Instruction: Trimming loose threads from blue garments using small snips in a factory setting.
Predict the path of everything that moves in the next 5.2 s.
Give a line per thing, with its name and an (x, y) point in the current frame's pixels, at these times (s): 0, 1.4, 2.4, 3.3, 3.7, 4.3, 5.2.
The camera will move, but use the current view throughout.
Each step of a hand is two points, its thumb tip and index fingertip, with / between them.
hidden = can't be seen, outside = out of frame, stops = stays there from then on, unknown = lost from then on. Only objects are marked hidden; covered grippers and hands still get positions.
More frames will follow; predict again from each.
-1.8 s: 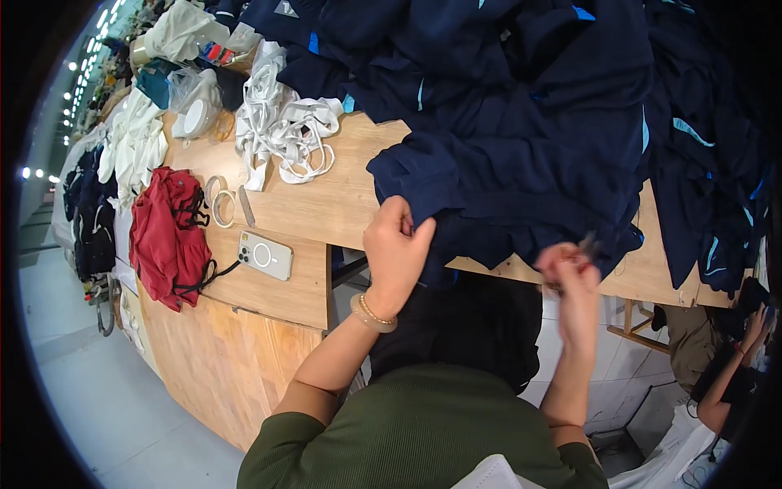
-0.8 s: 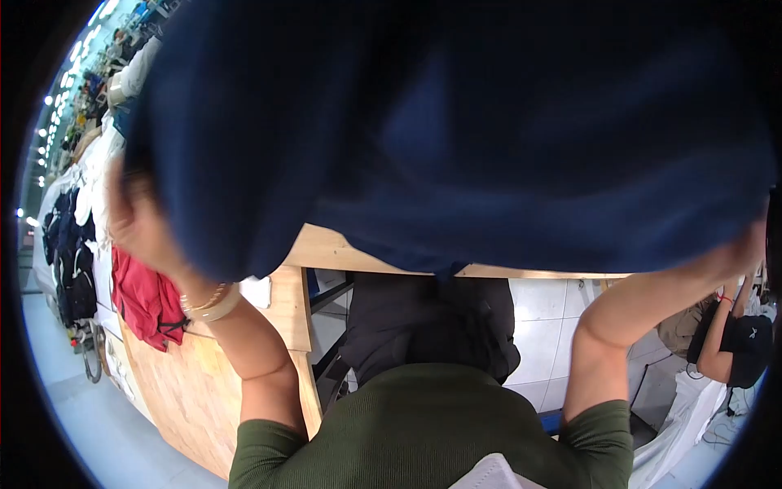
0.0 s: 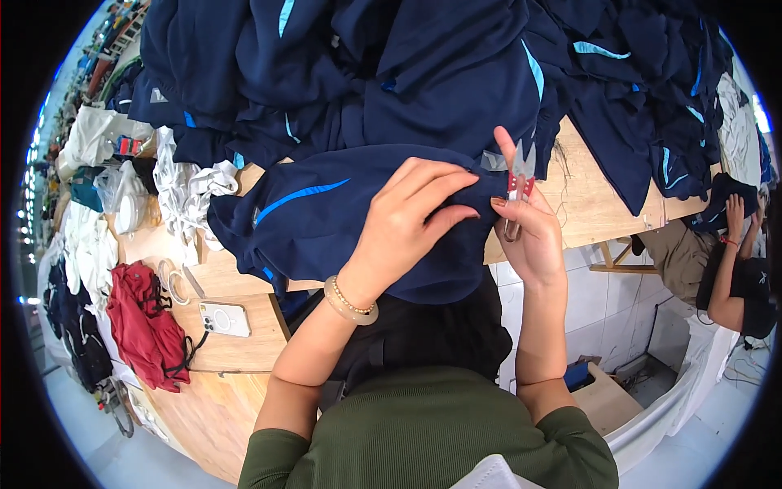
navy garment with bright blue stripe: (348, 220) (343, 223) (360, 220) (373, 230) (374, 229) (384, 232) (378, 239)
red-handled thread snips: (519, 187) (468, 214) (522, 187) (491, 167) (459, 201) (439, 216) (395, 213)
left hand: (463, 210)/(473, 178) (427, 171)/(427, 174) (399, 267)/(402, 254) (372, 204)/(371, 198) (375, 209)/(377, 206) (377, 206)/(380, 205) (369, 201)/(371, 202)
right hand: (500, 208)/(495, 144) (465, 219)/(489, 225) (495, 180)/(503, 190) (498, 179)/(500, 170) (455, 212)/(462, 201) (441, 222)/(454, 214) (410, 217)/(415, 212)

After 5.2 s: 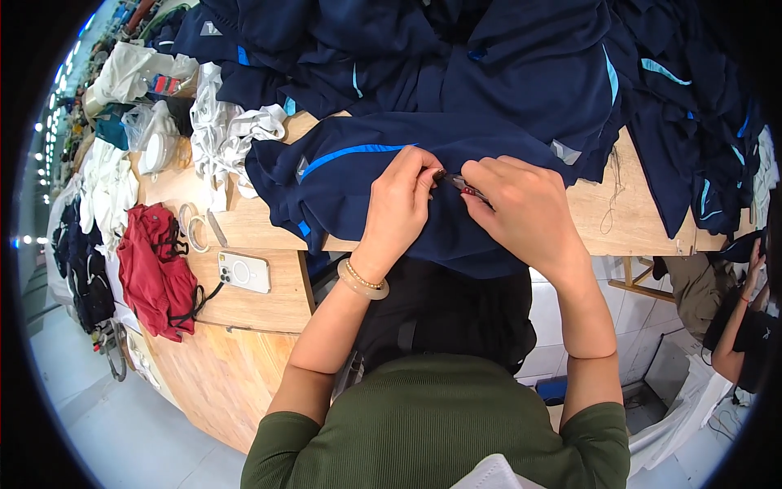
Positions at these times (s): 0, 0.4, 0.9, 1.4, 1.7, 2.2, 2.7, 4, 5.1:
navy garment with bright blue stripe: (434, 210) (438, 210) (399, 189) (432, 206) (417, 196) (411, 197) (410, 197) (456, 169) (485, 177)
red-handled thread snips: (462, 185) (460, 183) (506, 144) (506, 160) (497, 155) (462, 144) (456, 143) (663, 168) (642, 106)
left hand: (430, 169)/(432, 171) (434, 170)/(434, 170) (476, 261)/(470, 250) (445, 148)/(447, 141) (416, 125)/(418, 125) (405, 110)/(409, 110) (408, 110)/(411, 110) (302, 152)/(307, 124) (378, 199)/(372, 184)
right hand: (475, 192)/(484, 188) (477, 190)/(483, 186) (509, 160)/(508, 145) (507, 172)/(509, 162) (497, 159)/(504, 151) (458, 148)/(474, 144) (453, 146)/(467, 142) (646, 160)/(650, 154) (605, 94)/(606, 95)

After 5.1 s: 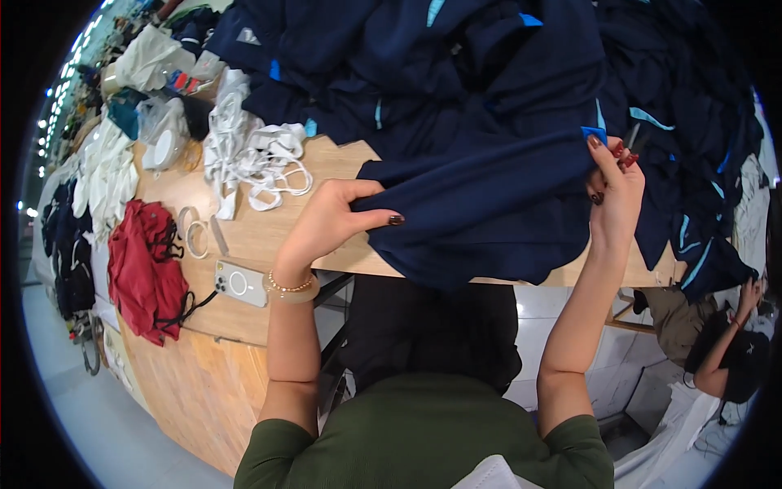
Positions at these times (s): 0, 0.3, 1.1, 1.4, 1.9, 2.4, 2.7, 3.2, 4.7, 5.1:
navy garment with bright blue stripe: (489, 210) (486, 212) (485, 213) (486, 214) (489, 212) (490, 211) (492, 207) (484, 210) (483, 198) (482, 195)
red-handled thread snips: (626, 152) (634, 172) (615, 209) (617, 209) (617, 217) (615, 216) (587, 208) (503, 188) (512, 208) (499, 209)
left hand: (390, 225)/(385, 210) (400, 183)/(387, 178) (367, 202)/(375, 200) (368, 202)/(375, 201) (416, 219)/(426, 204) (408, 184)/(411, 186) (409, 187)/(416, 190) (412, 189)/(422, 175) (419, 191)/(429, 186) (426, 198)/(431, 183)
right hand: (595, 142)/(595, 142) (611, 164)/(612, 166) (595, 219)/(594, 212) (593, 220)/(594, 214) (596, 225)/(598, 219) (600, 221)/(599, 211) (586, 203)/(591, 177) (495, 200)/(515, 180) (510, 213)/(509, 219) (492, 213)/(491, 221)

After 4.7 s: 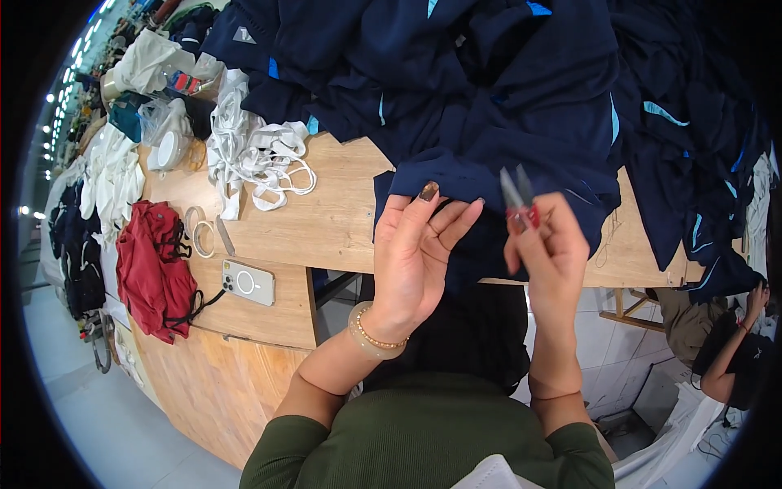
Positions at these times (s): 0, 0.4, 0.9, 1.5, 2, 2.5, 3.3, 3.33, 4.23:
navy garment with bright blue stripe: (491, 202) (490, 199) (498, 204) (492, 187) (493, 186) (494, 186) (494, 196) (496, 200) (498, 202)
red-handled thread snips: (522, 211) (507, 214) (557, 205) (504, 229) (507, 226) (504, 227) (519, 223) (525, 222) (543, 221)
right hand: (519, 218)/(519, 223) (500, 218)/(499, 226) (563, 207)/(550, 210) (501, 237)/(503, 244) (505, 233)/(506, 241) (502, 237)/(504, 244) (517, 232)/(516, 240) (520, 232)/(518, 238) (537, 230)/(533, 235)

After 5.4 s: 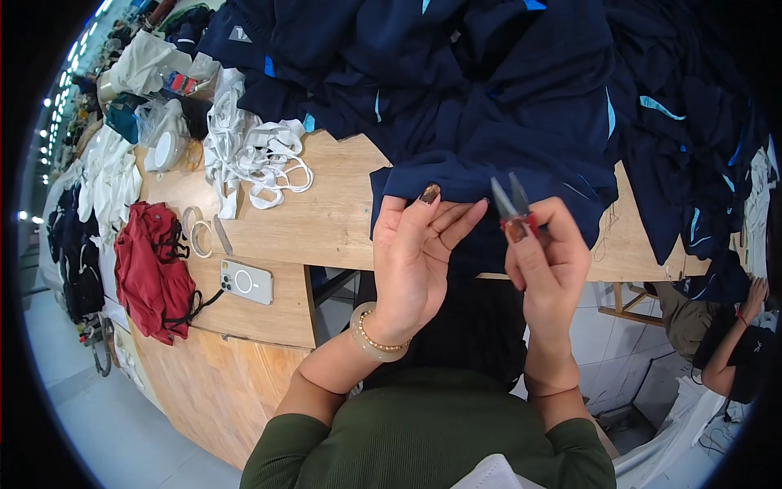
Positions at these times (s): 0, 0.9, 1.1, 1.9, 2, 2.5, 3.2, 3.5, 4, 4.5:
red-handled thread snips: (517, 216) (503, 219) (509, 214) (501, 220) (502, 219) (520, 213) (503, 221) (503, 218) (510, 226) (505, 228)
right hand: (517, 224)/(517, 232) (501, 226)/(505, 238) (509, 225)/(509, 233) (501, 230)/(503, 241) (500, 229)/(502, 240) (521, 222)/(519, 227) (502, 231)/(506, 241) (502, 228)/(506, 238) (509, 234)/(510, 238) (504, 239)/(505, 245)

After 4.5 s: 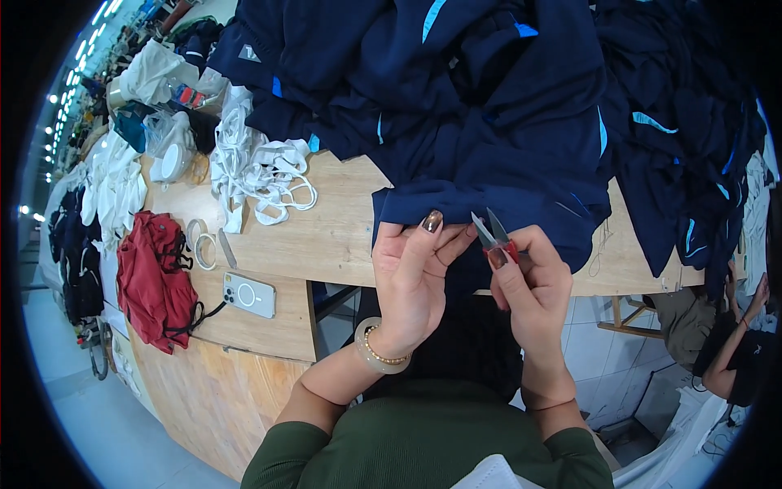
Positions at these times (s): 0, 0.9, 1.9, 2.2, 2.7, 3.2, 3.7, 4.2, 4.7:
navy garment with bright blue stripe: (491, 202) (494, 196) (497, 205) (497, 204) (497, 205) (492, 186) (496, 218) (494, 227) (493, 226)
red-handled thread snips: (499, 244) (496, 237) (500, 241) (501, 238) (497, 235) (499, 238) (556, 192) (519, 212) (520, 210)
right hand: (498, 255)/(499, 260) (497, 244)/(492, 247) (487, 251)/(511, 237) (489, 245)/(512, 233) (485, 245)/(508, 230) (478, 221)/(489, 187) (540, 195)/(552, 181) (502, 225)/(532, 206) (502, 222)/(530, 205)

